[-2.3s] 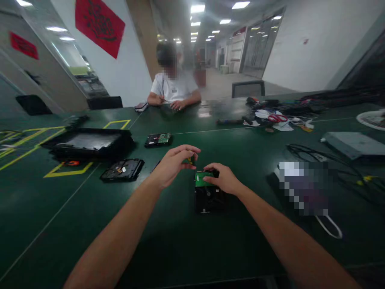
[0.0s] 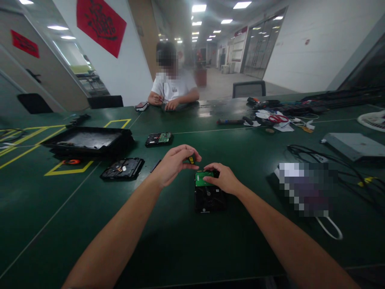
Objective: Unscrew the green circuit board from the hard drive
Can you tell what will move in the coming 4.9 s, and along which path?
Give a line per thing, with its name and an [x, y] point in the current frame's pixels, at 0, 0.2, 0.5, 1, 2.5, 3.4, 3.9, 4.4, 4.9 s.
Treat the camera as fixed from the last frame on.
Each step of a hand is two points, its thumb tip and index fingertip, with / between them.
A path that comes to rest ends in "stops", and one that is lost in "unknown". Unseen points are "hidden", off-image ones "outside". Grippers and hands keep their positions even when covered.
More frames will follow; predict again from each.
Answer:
yellow and black screwdriver: [192, 161] [191, 161] [191, 160] [188, 158] hidden [244, 158] stops
left hand: [195, 150]/[197, 155] [195, 150]/[197, 154] [194, 148]/[196, 153] [190, 145]/[192, 150] [199, 152]/[203, 151] [212, 207]/[200, 184] [230, 213]/[207, 186] [224, 211]/[204, 187] [216, 210]/[198, 186]
right hand: [205, 178]/[204, 169] [205, 177]/[204, 170] [205, 177]/[204, 169] [205, 176]/[204, 169] [232, 163]/[223, 158] [237, 154]/[240, 148] [239, 152]/[241, 152] stops

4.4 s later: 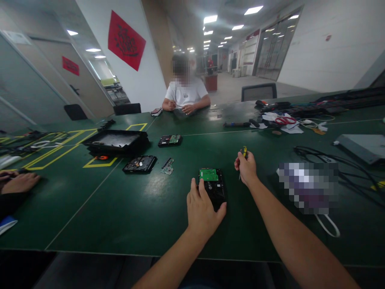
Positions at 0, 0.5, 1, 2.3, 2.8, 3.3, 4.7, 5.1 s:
yellow and black screwdriver: [244, 158] [243, 158] [242, 158] [241, 157] [239, 158] [239, 157] [234, 159] hidden
black hard drive with attached green board: [211, 188] [207, 187] [175, 199] [98, 198] stops
black hard drive with exposed motor: [140, 165] [140, 165] [140, 165] [140, 165] [140, 165] [141, 164] [181, 161] [192, 161]
small green circuit board: [168, 166] [168, 166] [168, 166] [168, 166] [168, 166] [168, 166] [200, 166] [211, 165]
left hand: [221, 200]/[204, 178] [214, 199]/[199, 177] [178, 213]/[165, 192] [101, 207]/[88, 193] [131, 183]/[132, 174] [148, 165]/[134, 158] [191, 165]/[177, 155] [204, 164]/[187, 155]
right hand: [237, 151]/[240, 151] [237, 152]/[239, 150] [235, 152]/[238, 150] [234, 152]/[237, 150] [234, 153]/[237, 150] [233, 153]/[237, 149] [229, 159]/[228, 149] [214, 171]/[212, 168]

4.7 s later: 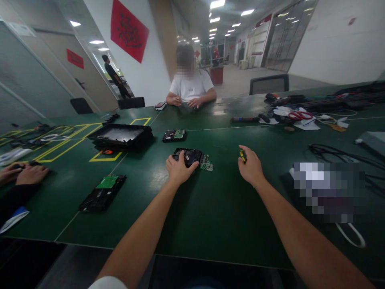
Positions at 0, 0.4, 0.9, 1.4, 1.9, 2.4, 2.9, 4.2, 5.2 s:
yellow and black screwdriver: [244, 157] hidden hidden hidden hidden hidden hidden [238, 158] [244, 175]
black hard drive with exposed motor: [187, 157] [199, 158] [210, 158] [196, 158] [195, 163] stops
small green circuit board: [206, 163] [219, 163] [236, 162] [237, 164] [237, 162] [238, 161] [233, 164] [225, 159] [223, 156]
left hand: [197, 162]/[183, 151] [212, 161]/[193, 151] [221, 162]/[200, 150] [204, 162]/[187, 152] [193, 166]/[185, 155] [179, 157]/[181, 164] [178, 156]/[181, 165] [176, 156]/[180, 164] [178, 157]/[180, 162]
right hand: [239, 157]/[238, 146] [222, 169]/[220, 166] [234, 160]/[238, 156] [245, 159]/[241, 147] [229, 162]/[231, 152] [229, 163]/[234, 155] [235, 156]/[244, 157] [233, 156]/[232, 155] [229, 158]/[230, 157]

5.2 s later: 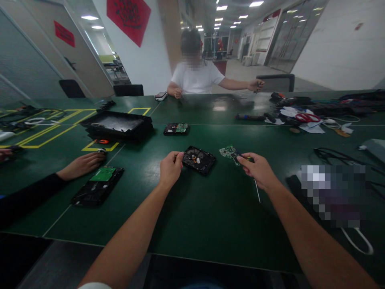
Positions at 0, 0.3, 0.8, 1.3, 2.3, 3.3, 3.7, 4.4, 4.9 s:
yellow and black screwdriver: [252, 175] [246, 182] [243, 185] [244, 187] [232, 179] stops
small green circuit board: [230, 154] [221, 162] [215, 164] [215, 168] [208, 161] stops
left hand: [183, 152]/[184, 157] [184, 151]/[187, 161] [188, 155]/[190, 161] [185, 153]/[187, 159] [188, 157]/[189, 152] [209, 171]/[210, 160] [211, 173]/[210, 159] stops
right hand: [237, 157]/[238, 156] [231, 161]/[228, 159] [226, 164]/[222, 162] [222, 171]/[219, 166] [214, 166]/[215, 154] stops

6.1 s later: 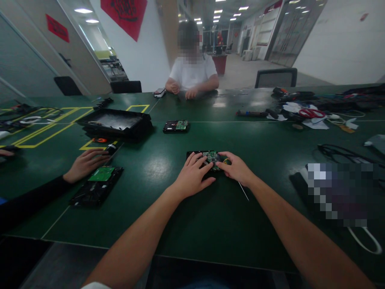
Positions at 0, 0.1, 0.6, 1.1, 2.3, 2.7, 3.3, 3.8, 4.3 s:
left hand: [215, 179]/[215, 164] [215, 179]/[215, 164] [215, 179]/[215, 164] [204, 170]/[192, 147] [200, 157]/[204, 167] [200, 162]/[201, 162] [201, 161]/[203, 160] [198, 160]/[198, 156] [196, 155]/[196, 164]
right hand: [217, 163]/[217, 153] [217, 163]/[218, 153] [217, 162]/[218, 155] [223, 158]/[223, 156] [223, 156]/[221, 155] [220, 163]/[218, 159] [218, 159]/[218, 160] [217, 162]/[219, 164] [215, 160]/[217, 164]

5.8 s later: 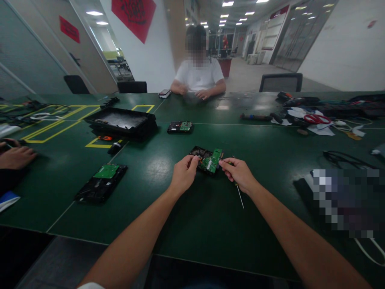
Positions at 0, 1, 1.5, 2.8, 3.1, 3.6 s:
yellow and black screwdriver: [236, 184] [235, 184] [236, 185] [253, 186] [258, 194] hidden
left hand: [197, 157]/[199, 161] [200, 161]/[202, 162] [204, 164]/[206, 165] [210, 172]/[211, 171] stops
right hand: [218, 162]/[220, 165] [217, 162]/[219, 165] [217, 163]/[219, 167] [240, 158]/[238, 151] [233, 160]/[233, 153] [239, 158]/[237, 155]

